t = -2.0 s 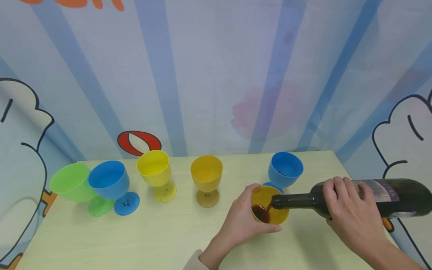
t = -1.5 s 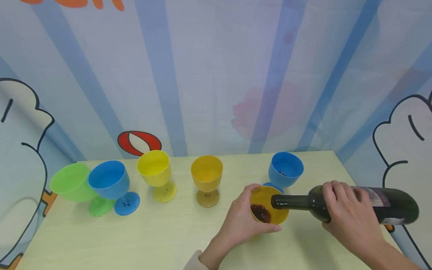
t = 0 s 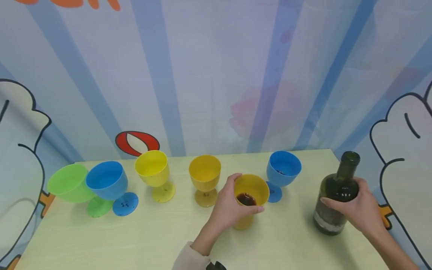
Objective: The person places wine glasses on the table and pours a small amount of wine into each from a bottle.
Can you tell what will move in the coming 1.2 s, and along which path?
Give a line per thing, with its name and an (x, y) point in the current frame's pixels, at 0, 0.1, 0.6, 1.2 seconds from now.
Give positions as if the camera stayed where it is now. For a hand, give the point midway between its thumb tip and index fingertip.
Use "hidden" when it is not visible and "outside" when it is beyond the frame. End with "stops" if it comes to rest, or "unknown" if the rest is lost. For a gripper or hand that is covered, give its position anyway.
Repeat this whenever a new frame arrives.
golden yellow plastic goblet: (249, 199) (248, 197) (247, 183) (244, 176)
left hand: (248, 184) (247, 182) (246, 169) (242, 162)

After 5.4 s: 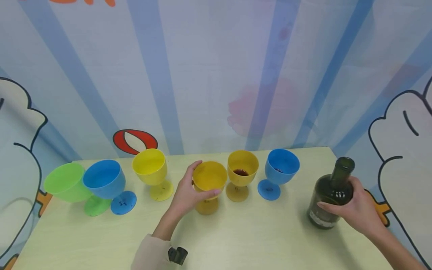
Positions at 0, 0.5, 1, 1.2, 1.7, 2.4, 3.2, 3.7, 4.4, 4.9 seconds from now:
dark green wine bottle: (331, 197) (325, 197) (318, 191) (321, 190) (330, 185) (335, 185) (337, 182) (340, 181) (341, 179) (342, 178)
golden yellow plastic goblet: (209, 184) (221, 193) (233, 198) (238, 200) (244, 201) stops
left hand: (210, 171) (222, 181) (234, 187) (239, 188) (245, 189) stops
right hand: (321, 185) (313, 185) (306, 186) (304, 185) (301, 184) (300, 183) (300, 182) (302, 183) (302, 181) (302, 179)

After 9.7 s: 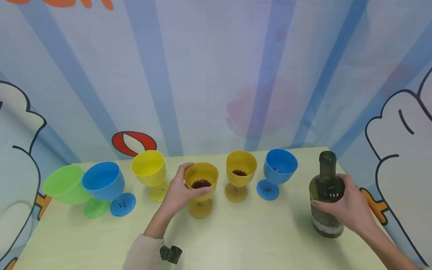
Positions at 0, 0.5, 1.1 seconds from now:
golden yellow plastic goblet: (201, 187) (200, 176) (200, 171)
left hand: (202, 171) (200, 162) (199, 157)

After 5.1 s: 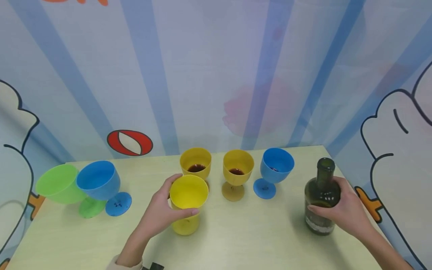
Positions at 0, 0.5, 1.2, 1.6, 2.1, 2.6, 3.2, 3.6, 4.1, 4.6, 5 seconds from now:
dark green wine bottle: (322, 200) (320, 201) (309, 196) (311, 198) (318, 200) (324, 198) (326, 195) (329, 193) (331, 191) stops
bright yellow plastic goblet: (188, 201) (209, 206) (223, 208) (231, 211) (238, 211) stops
left hand: (192, 186) (212, 191) (226, 196) (234, 198) (240, 199) stops
right hand: (310, 187) (308, 187) (298, 190) (292, 194) (291, 196) (292, 196) (292, 195) (295, 192) stops

